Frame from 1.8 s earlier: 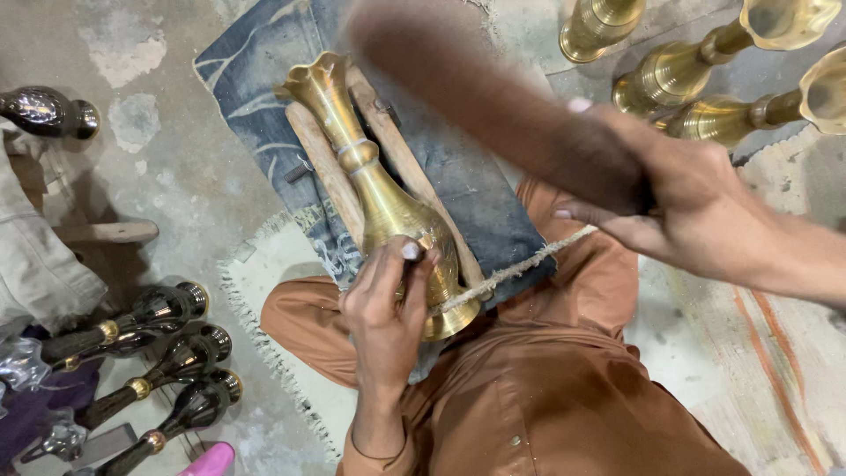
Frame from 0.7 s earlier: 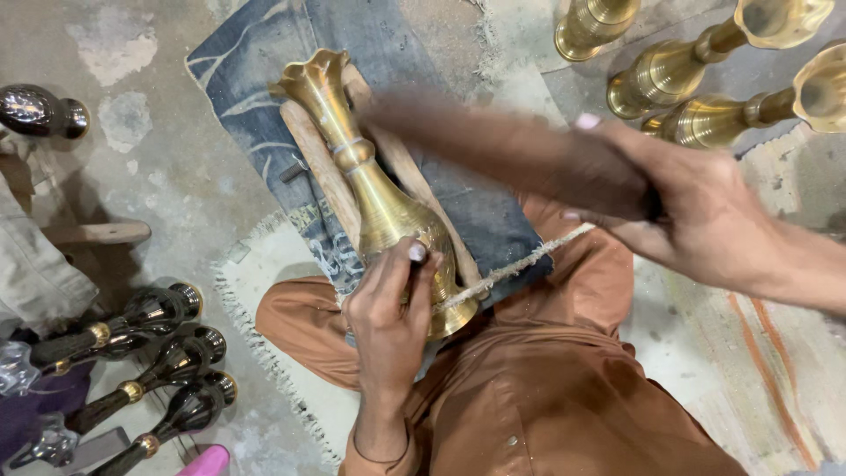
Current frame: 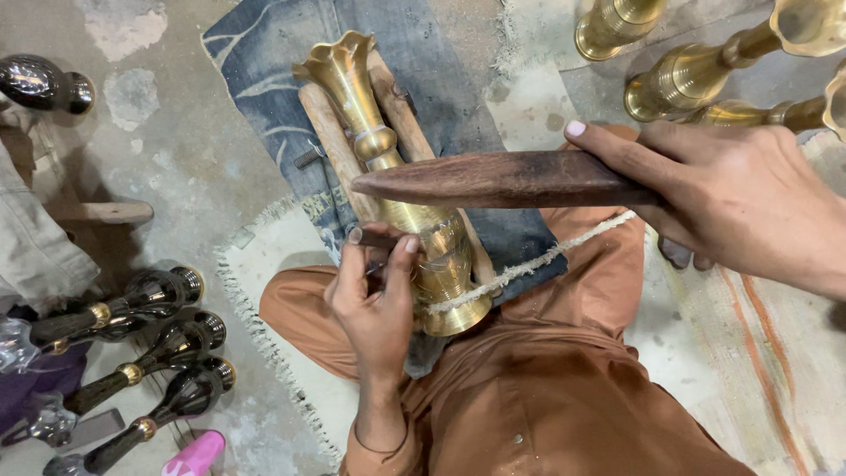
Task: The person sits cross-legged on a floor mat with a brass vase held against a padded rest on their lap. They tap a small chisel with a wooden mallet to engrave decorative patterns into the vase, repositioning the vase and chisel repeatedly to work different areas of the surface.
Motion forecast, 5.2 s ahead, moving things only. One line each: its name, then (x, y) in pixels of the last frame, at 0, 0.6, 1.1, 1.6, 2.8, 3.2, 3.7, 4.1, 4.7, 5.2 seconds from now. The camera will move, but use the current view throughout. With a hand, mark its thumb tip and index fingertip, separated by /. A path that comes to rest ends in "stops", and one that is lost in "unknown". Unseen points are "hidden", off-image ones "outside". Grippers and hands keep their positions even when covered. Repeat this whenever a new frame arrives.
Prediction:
dark wooden mallet stick: (516, 180) (381, 184) (481, 186) (387, 186) (412, 207) (475, 210) (470, 211) (359, 185) (444, 94) (469, 84)
small metal chisel: (379, 239) (389, 255) (403, 253) (415, 247) (407, 255) (409, 262) (384, 268) (388, 249) (407, 241) (419, 245)
left hand: (408, 238)/(394, 231) (410, 247)/(391, 247) (419, 247)/(403, 225) (430, 248)/(418, 234) (423, 257)/(412, 242) (419, 259)/(402, 248) (407, 247)/(389, 235) (411, 243)/(396, 239) (419, 247)/(403, 224) (429, 251)/(414, 230)
right hand: (632, 212)/(588, 130) (628, 168)/(549, 87) (594, 134)/(480, 119) (578, 176)/(522, 103) (565, 198)/(511, 108) (617, 178)/(512, 147) (622, 185)/(529, 144) (588, 187)/(509, 91) (549, 198)/(530, 64) (573, 198)/(585, 68)

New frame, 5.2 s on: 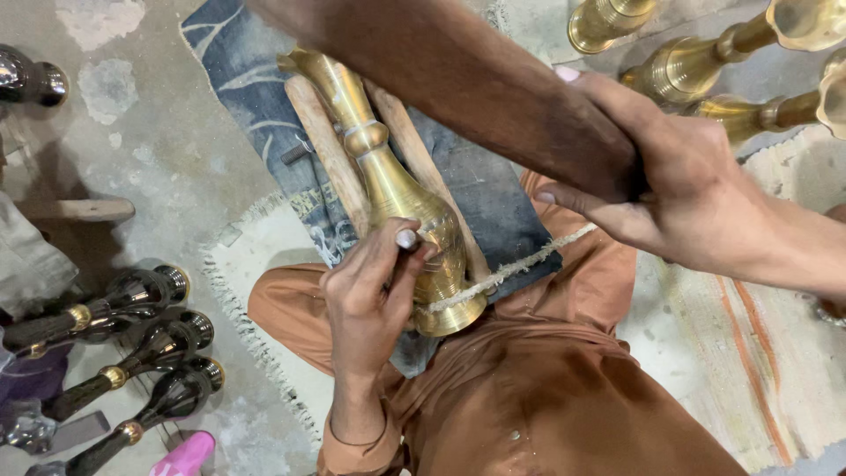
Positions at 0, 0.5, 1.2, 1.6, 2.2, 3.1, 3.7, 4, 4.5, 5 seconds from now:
dark wooden mallet stick: (463, 77) (473, 213) (538, 151) (569, 160) (554, 131) (634, 53) (645, 41) (616, 26) (471, 134) (474, 175)
small metal chisel: (411, 242) (391, 275) (344, 270) (395, 218) (413, 208) (421, 215) (418, 215) (418, 214) (419, 225) (414, 236)
left hand: (421, 248)/(407, 227) (414, 257)/(401, 235) (372, 266)/(329, 238) (418, 230)/(389, 187) (429, 219)/(411, 188) (434, 227)/(420, 200) (433, 227)/(413, 196) (432, 228)/(413, 200) (429, 228)/(413, 210) (431, 234)/(417, 223)
right hand: (568, 195)/(582, 61) (630, 175)/(510, 144) (588, 239)/(584, 140) (621, 236)/(616, 134) (687, 134)/(626, 72) (621, 146)/(607, 21) (597, 120)/outside (673, 117)/(558, 70) (582, 130)/(526, 40) (641, 133)/(542, 109)

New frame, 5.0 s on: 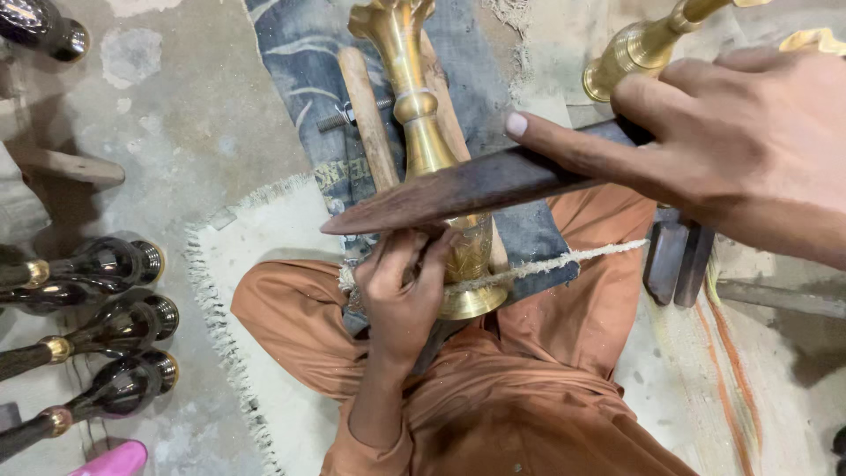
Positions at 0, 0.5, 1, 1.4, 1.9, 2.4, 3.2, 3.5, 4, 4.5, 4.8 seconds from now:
dark wooden mallet stick: (496, 181) (426, 174) (457, 230) (482, 229) (394, 249) (468, 93) (718, 171) (589, 260) (652, 254) (750, 240) (751, 201)
small metal chisel: (428, 233) (418, 241) (410, 279) (399, 291) (416, 260) (434, 227) (498, 225) (503, 243) (517, 235) (509, 243) (503, 236)
left hand: (445, 233)/(434, 219) (441, 240)/(419, 226) (430, 262)/(417, 254) (418, 267)/(387, 233) (438, 267)/(429, 259) (452, 231)/(433, 208) (490, 253)/(510, 206) (480, 254)/(500, 241) (491, 253)/(538, 232) (471, 244)/(535, 231) (484, 251)/(523, 223)
right hand: (658, 160)/(574, 120) (629, 155)/(534, 100) (629, 177)/(496, 170) (655, 189)/(526, 176) (672, 165)/(568, 135) (609, 170)/(594, 43) (613, 245)/(671, 215) (604, 283)/(633, 251) (588, 298)/(642, 265) (646, 279)/(720, 257) (636, 261)/(693, 231)

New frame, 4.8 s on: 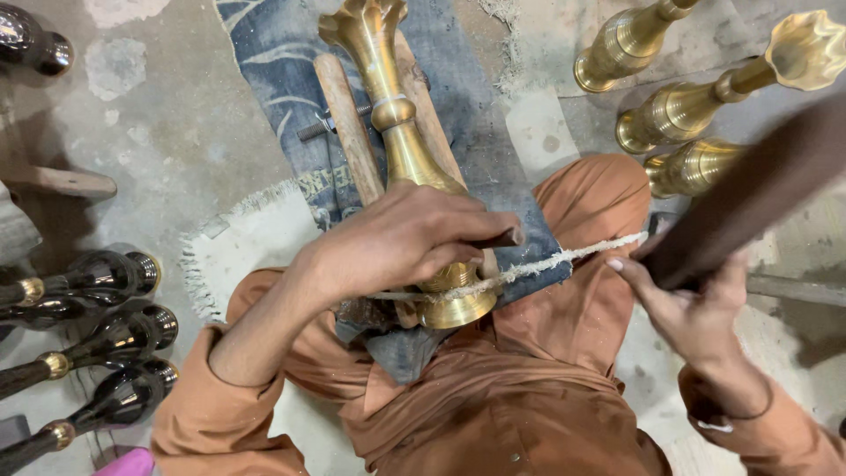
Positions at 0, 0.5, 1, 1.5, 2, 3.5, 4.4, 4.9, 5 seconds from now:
dark wooden mallet stick: (747, 192) (552, 208) (555, 159) (524, 175) (500, 174) (562, 120) (607, 99) (528, 157) (567, 103)
small metal chisel: (492, 238) (420, 239) (431, 221) (430, 227) (405, 222) (433, 186) (439, 194) (440, 203) (442, 200)
left hand: (473, 254)/(512, 224) (444, 240)/(428, 222) (443, 233)/(432, 198) (447, 236)/(437, 226) (426, 226)/(417, 210) (452, 212)/(441, 155) (454, 222)/(446, 180) stops
right hand: (632, 256)/(688, 224) (672, 223)/(647, 139) (689, 160)/(672, 98) (674, 168)/(591, 104) (641, 197)/(581, 113) (578, 220)/(591, 122) (638, 163)/(638, 61) (635, 167)/(642, 57) (629, 159)/(643, 50)

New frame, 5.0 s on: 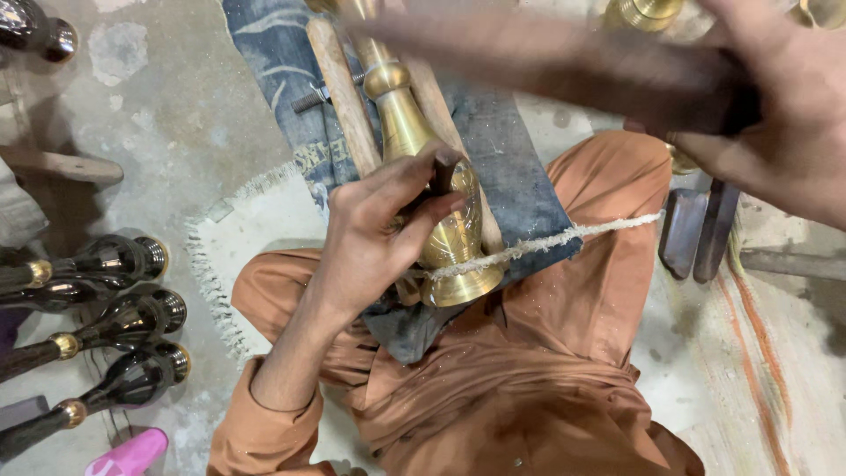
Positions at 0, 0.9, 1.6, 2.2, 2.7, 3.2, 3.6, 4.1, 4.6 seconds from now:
dark wooden mallet stick: (575, 63) (634, 72) (686, 89) (597, 211) (757, 230) (656, 224) (814, 198) (629, 101) (469, 115)
small metal chisel: (443, 173) (452, 182) (462, 197) (476, 215) (493, 236) (475, 203) (477, 213) (451, 202) (411, 206)
left hand: (456, 199)/(444, 156) (460, 213)/(459, 170) (460, 227)/(464, 186) (474, 238)/(492, 206) (463, 240)/(519, 218) (470, 233)/(502, 181) (468, 236)/(502, 193) (446, 229)/(459, 196) (428, 217)/(416, 198)
right hand: (644, 125)/outside (656, 150)/(699, 36) (659, 178)/(719, 80) (622, 216)/(653, 182) (640, 257)/(680, 236) (666, 249)/(735, 207) (697, 208)/(747, 165) (707, 164)/(670, 99) (669, 113)/(552, 57)

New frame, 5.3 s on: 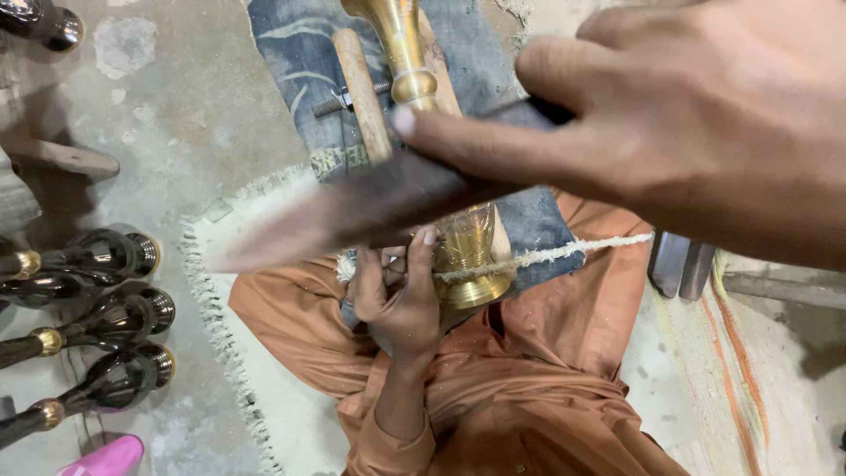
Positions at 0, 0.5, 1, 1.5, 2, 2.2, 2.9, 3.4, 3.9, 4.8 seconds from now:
dark wooden mallet stick: (403, 194) (496, 169) (443, 187) (536, 163) (605, 153) (807, 68) (638, 99) (632, 134) (719, 88) (495, 173)
small metal chisel: (394, 241) (402, 230) (395, 255) (418, 214) (453, 193) (454, 194) (458, 198) (444, 206) (456, 209) (412, 240)
left hand: (425, 231)/(401, 226) (422, 224)/(397, 207) (423, 229)/(406, 224) (443, 220)/(430, 207) (461, 219)/(458, 188) (460, 217)/(473, 167) (464, 225)/(472, 187) (459, 228)/(459, 175) (463, 233)/(475, 183) (437, 237)/(419, 227)
right hand: (590, 138)/(446, 111) (658, 145)/(549, 101) (617, 137)/(539, 93) (690, 147)/(633, 80) (724, 145)/(714, 93) (716, 140)/(713, 90) (653, 158)/(689, 111) (702, 177)/(722, 91) (693, 149)/(688, 117) (641, 138)/(555, 92)

